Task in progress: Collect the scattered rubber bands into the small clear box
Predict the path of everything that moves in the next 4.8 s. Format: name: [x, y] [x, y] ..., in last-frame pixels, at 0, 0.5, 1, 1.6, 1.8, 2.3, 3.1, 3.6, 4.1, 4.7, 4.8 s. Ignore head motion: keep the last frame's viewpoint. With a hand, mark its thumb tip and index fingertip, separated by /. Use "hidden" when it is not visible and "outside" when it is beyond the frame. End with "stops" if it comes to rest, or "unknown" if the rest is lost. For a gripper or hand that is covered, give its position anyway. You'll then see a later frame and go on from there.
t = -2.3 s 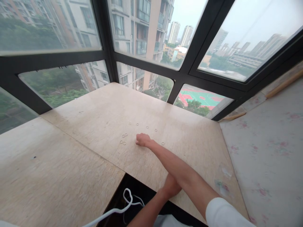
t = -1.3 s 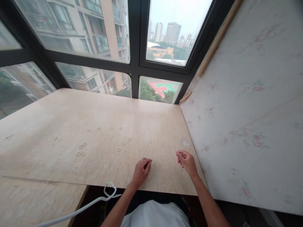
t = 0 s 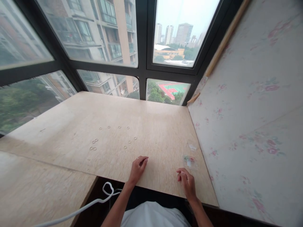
small rubber band: [125, 148] [125, 148] [125, 149] [125, 153] [127, 153] [156, 154] hidden hidden hidden hidden hidden
left hand: [146, 159]/[148, 159] [118, 152]/[118, 148] [124, 148]/[126, 149] [123, 154]/[124, 156] [125, 155]/[126, 156] [156, 153]/[155, 154] [176, 158]/[176, 158] [151, 158]/[153, 158] [150, 162]/[151, 164] stops
right hand: [181, 171]/[177, 173] [181, 172]/[177, 172] [180, 173]/[175, 172] [179, 173]/[175, 172] [179, 174]/[175, 173] [179, 174]/[174, 173] [180, 174]/[174, 172] [168, 160]/[164, 160] [129, 144]/[128, 141] [134, 146]/[134, 144] [133, 146]/[134, 145]

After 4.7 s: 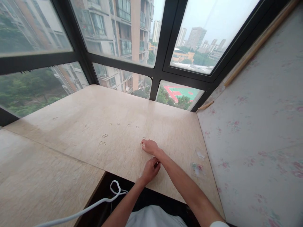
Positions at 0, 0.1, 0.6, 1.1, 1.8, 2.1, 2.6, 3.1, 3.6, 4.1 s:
small rubber band: [142, 144] [141, 145] [143, 148] [177, 155] [200, 168] hidden hidden hidden hidden hidden
small rubber band: [101, 143] [101, 143] [101, 143] [101, 143] [101, 143] [101, 143] [101, 143] [100, 144] [105, 144] [157, 148]
left hand: [159, 163]/[161, 164] [159, 164]/[160, 165] [159, 163]/[161, 163] [160, 163]/[162, 163] [160, 162]/[162, 162] [156, 162]/[158, 162] [104, 147]/[104, 144] [100, 143]/[101, 144] [103, 143]/[105, 144] [158, 149]/[157, 146]
right hand: [143, 146]/[143, 143] [143, 146]/[142, 144] [144, 149]/[144, 148] [176, 157]/[177, 159] [203, 171]/[200, 169] [183, 180]/[180, 178] [179, 179]/[178, 176] [178, 178]/[178, 176] [178, 178]/[177, 176] [179, 179]/[176, 178]

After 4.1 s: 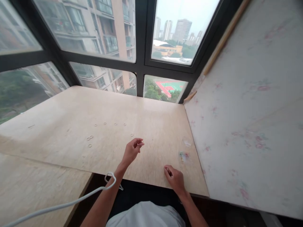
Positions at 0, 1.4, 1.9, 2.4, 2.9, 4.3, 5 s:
small rubber band: [90, 146] [90, 146] [90, 147] [100, 150] [118, 146] hidden hidden
left hand: [143, 143]/[143, 141] [147, 154]/[149, 154] [147, 155]/[149, 155] [148, 154]/[150, 154] [146, 153]/[148, 152] [148, 153]/[149, 154] [93, 128]/[95, 125]
right hand: [166, 169]/[164, 168] [123, 145]/[122, 144] [90, 149]/[90, 147] [101, 152]/[101, 151] [117, 148]/[116, 147] [176, 167]/[173, 165] unknown

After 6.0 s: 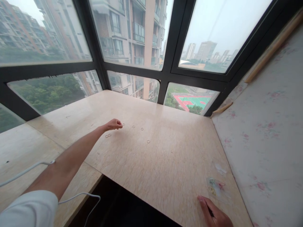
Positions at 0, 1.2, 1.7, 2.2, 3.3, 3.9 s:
small rubber band: [149, 141] [149, 141] [149, 141] [149, 141] [179, 158] hidden
small rubber band: [123, 125] [221, 177] hidden hidden hidden hidden
left hand: [121, 128]/[120, 129] [215, 178]/[220, 180] [182, 164]/[173, 167] [181, 172]/[181, 171] [180, 173]/[178, 176] [181, 173]/[176, 176]

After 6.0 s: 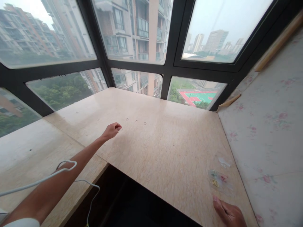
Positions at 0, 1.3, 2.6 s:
left hand: [121, 128]/[121, 129] [190, 159]/[192, 159] [177, 157]/[181, 158]
right hand: [213, 200]/[223, 218] [215, 195]/[220, 216] [148, 127]/[149, 128]

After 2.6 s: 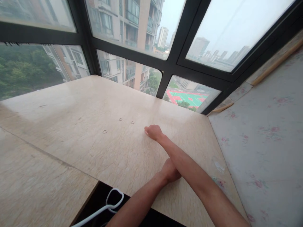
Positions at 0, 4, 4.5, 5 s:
small rubber band: [132, 122] [132, 122] [132, 122] [140, 129]
left hand: [183, 166]/[186, 167] [181, 157]/[183, 157] unknown
right hand: [146, 130]/[147, 132] outside [136, 127]/[135, 124] [141, 132]/[141, 132]

